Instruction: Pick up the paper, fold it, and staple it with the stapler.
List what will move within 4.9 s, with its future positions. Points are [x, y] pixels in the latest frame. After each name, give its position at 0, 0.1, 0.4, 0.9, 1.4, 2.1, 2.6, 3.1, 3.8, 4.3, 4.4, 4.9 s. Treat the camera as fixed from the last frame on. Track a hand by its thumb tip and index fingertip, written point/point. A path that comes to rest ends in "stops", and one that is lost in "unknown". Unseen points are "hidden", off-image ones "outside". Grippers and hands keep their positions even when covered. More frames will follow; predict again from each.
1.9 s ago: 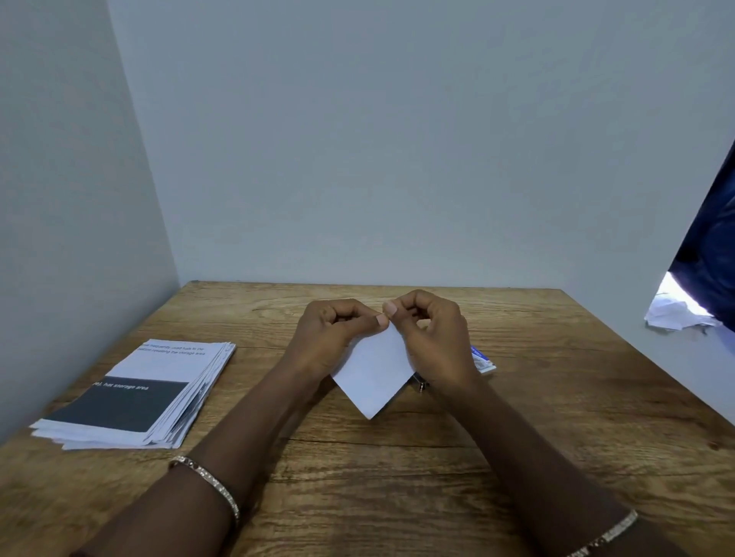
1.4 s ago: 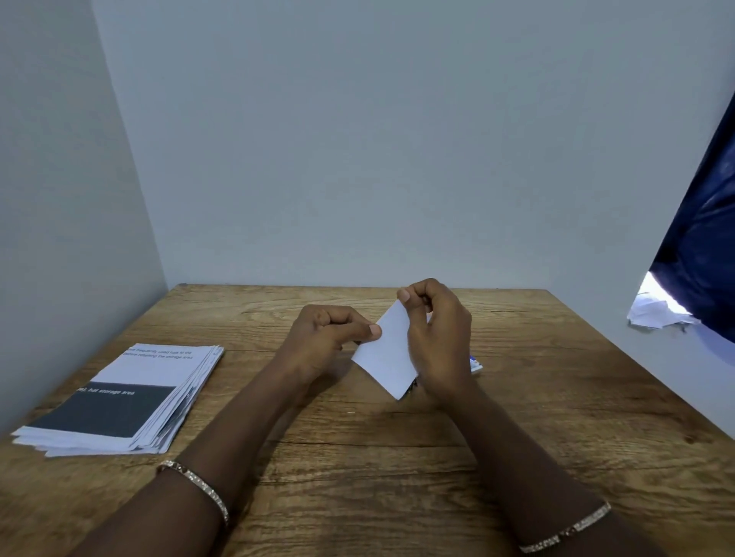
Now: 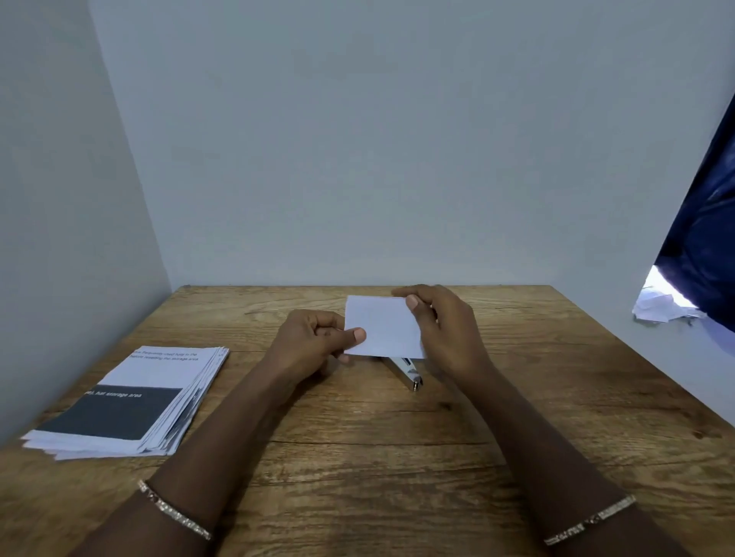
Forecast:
folded white paper: [385, 326] [377, 313] [345, 291] [348, 287] [362, 294] [360, 292] [364, 293] [365, 295] stops
metal stapler with blue tip: [402, 366] [402, 366] [390, 355] [377, 341] stops
left hand: [364, 335]/[352, 347] [355, 321]/[338, 336] [332, 307]/[319, 317] [338, 307]/[340, 306] [347, 312]/[346, 319] [350, 311]/[347, 319] [348, 312]/[345, 328] [350, 314]/[349, 325] [345, 311]/[345, 315] stops
right hand: [417, 292]/[399, 288] [425, 287]/[410, 294] [368, 358]/[397, 348] [366, 327]/[362, 325] [369, 330]/[361, 334] [367, 332]/[360, 332] [366, 334]/[360, 335] [368, 333]/[364, 336] [377, 328]/[366, 336] [375, 328]/[367, 337] [376, 329]/[371, 339] [375, 326]/[365, 335]

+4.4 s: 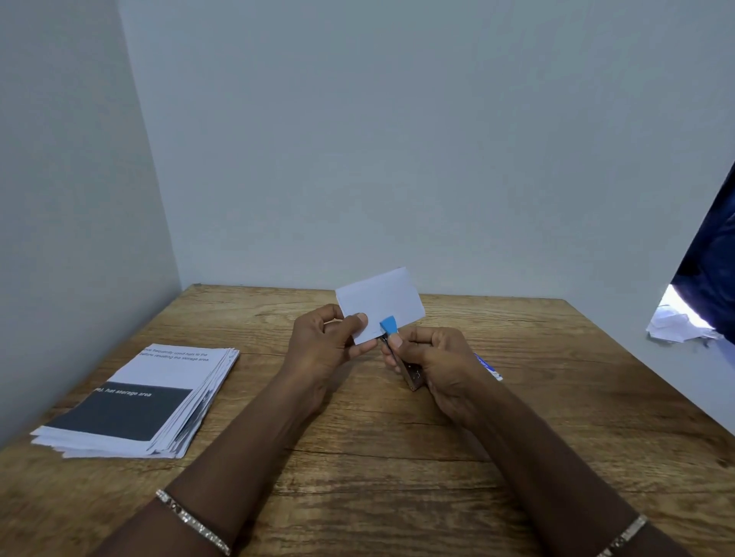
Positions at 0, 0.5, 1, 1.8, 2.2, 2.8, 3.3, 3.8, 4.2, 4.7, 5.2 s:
folded white paper: [380, 304] [377, 306] [364, 296] [363, 294] [370, 299] [381, 303] [376, 303] stops
left hand: [365, 318]/[364, 320] [361, 319]/[359, 321] [347, 308]/[348, 304] [358, 320]/[350, 312] [366, 326]/[361, 318] [373, 329]/[373, 322] [368, 328]/[368, 323] [370, 327]/[371, 324] [370, 330]/[371, 327] [366, 328]/[366, 319] [367, 327]/[365, 315]
right hand: [389, 337]/[384, 348] [389, 334]/[377, 342] [387, 333]/[387, 336] [400, 323]/[385, 333] [389, 331]/[378, 338] [389, 338]/[383, 341] [391, 334]/[379, 338] [391, 335]/[382, 340] [388, 338]/[383, 344] [396, 333]/[384, 336] [397, 333]/[387, 336]

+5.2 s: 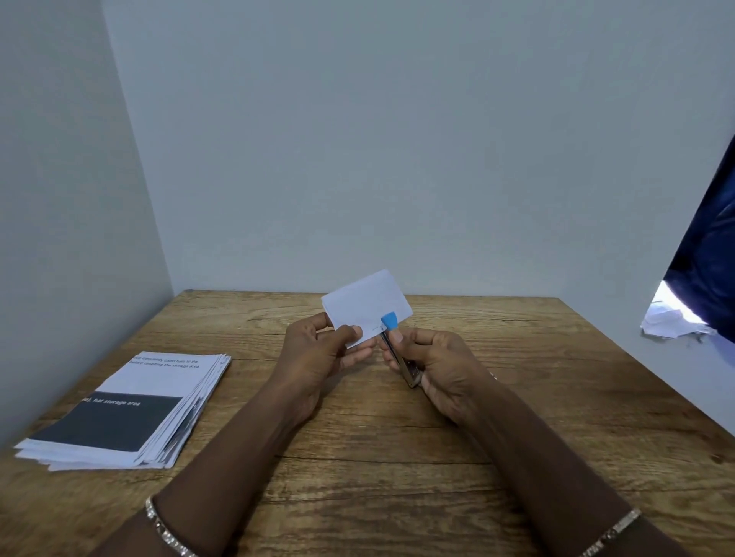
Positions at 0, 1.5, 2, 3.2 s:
folded white paper: [366, 307] [364, 305] [388, 328] [393, 321]
metal stapler with blue tip: [400, 353] [410, 359] [410, 372] [410, 372]
left hand: [360, 330]/[357, 318] [353, 324]/[345, 316] [357, 306]/[353, 301] [325, 311]/[338, 306]
right hand: [390, 336]/[380, 339] [385, 351]/[411, 336] [393, 322]/[391, 325] [405, 299]/[399, 316]

